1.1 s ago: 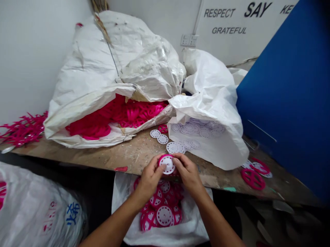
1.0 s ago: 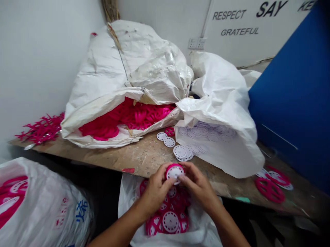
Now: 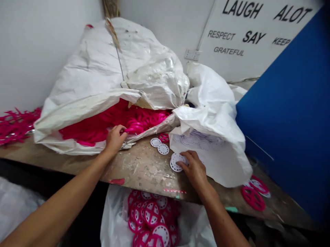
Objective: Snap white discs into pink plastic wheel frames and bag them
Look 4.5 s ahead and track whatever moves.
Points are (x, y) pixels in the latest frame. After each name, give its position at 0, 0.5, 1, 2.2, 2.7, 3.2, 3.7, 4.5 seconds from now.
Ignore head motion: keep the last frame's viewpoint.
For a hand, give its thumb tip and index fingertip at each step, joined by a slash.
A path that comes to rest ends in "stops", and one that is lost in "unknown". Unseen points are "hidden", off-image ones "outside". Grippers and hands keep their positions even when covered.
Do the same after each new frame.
white perforated disc: (178, 161) (163, 176) (170, 187) hidden hidden hidden hidden hidden
pink wheel frame: (124, 130) (162, 178) (170, 182) hidden hidden hidden hidden hidden
white perforated disc: hidden (178, 162) (178, 162) (176, 153) (163, 177) (168, 196) hidden hidden
pink wheel frame: hidden hidden hidden (135, 135) (163, 171) (168, 192) hidden hidden
white perforated disc: hidden hidden hidden (184, 167) (184, 167) (184, 167) (182, 166) (178, 161)
pink wheel frame: hidden hidden hidden hidden hidden hidden (134, 135) (160, 164)
left hand: (127, 133)/(128, 130) (161, 174)/(163, 169) (171, 190)/(171, 180) (132, 139)/(133, 139) (163, 171)/(164, 166) (168, 205)/(169, 193) (133, 135)/(135, 133) (160, 170)/(162, 170)
right hand: (181, 160)/(181, 155) (176, 184)/(166, 183) (176, 185)/(172, 177) (177, 153)/(177, 147) (171, 172)/(165, 166) (174, 201)/(171, 188) (179, 170)/(179, 162) (182, 164)/(181, 159)

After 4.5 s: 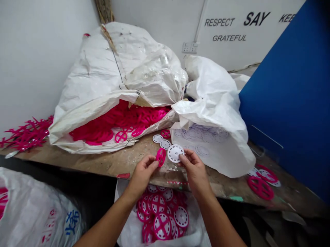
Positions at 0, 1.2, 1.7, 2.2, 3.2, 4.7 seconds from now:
white perforated disc: (176, 153) (171, 178) (156, 196) hidden hidden hidden
pink wheel frame: (160, 158) (170, 175) (160, 195) hidden hidden hidden
white perforated disc: hidden (186, 156) (186, 156) (185, 154) (167, 183) hidden
pink wheel frame: (121, 137) (121, 137) (121, 137) (119, 137) (166, 178) hidden
white perforated disc: hidden hidden hidden hidden (184, 151) (165, 172)
left hand: (159, 162)/(161, 162) (170, 182)/(169, 171) (130, 153)/(133, 148) (120, 140)/(120, 136) (166, 187)/(167, 179) (160, 172)/(163, 164)
right hand: (179, 155)/(179, 151) (177, 176)/(174, 170) (183, 162)/(183, 155) (188, 156)/(187, 152) (172, 186)/(169, 176) (171, 169)/(165, 164)

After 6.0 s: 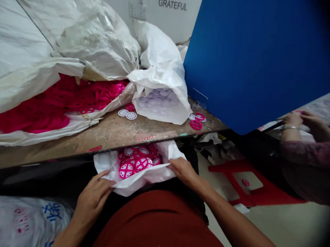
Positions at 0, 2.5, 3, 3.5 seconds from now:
white bag of pink and white wheels: (139, 167) hidden (139, 178) (146, 173)

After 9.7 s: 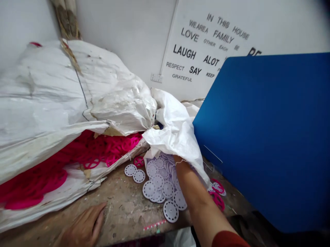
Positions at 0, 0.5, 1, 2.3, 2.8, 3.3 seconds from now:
white bag of pink and white wheels: (173, 240) (173, 240) (173, 240) hidden hidden outside
left hand: (102, 217)/(106, 205) (103, 214)/(106, 204) (111, 221)/(112, 204) unknown

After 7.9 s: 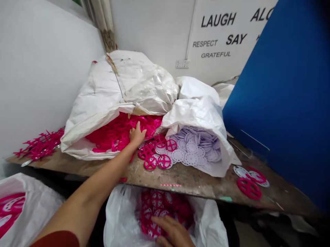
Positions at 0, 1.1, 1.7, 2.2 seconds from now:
pink wheel frame: (150, 163) (150, 163) (148, 166) (164, 180)
left hand: (145, 130)/(138, 123) (148, 164)/(147, 154) (146, 167)/(147, 158) (162, 183)/(162, 175)

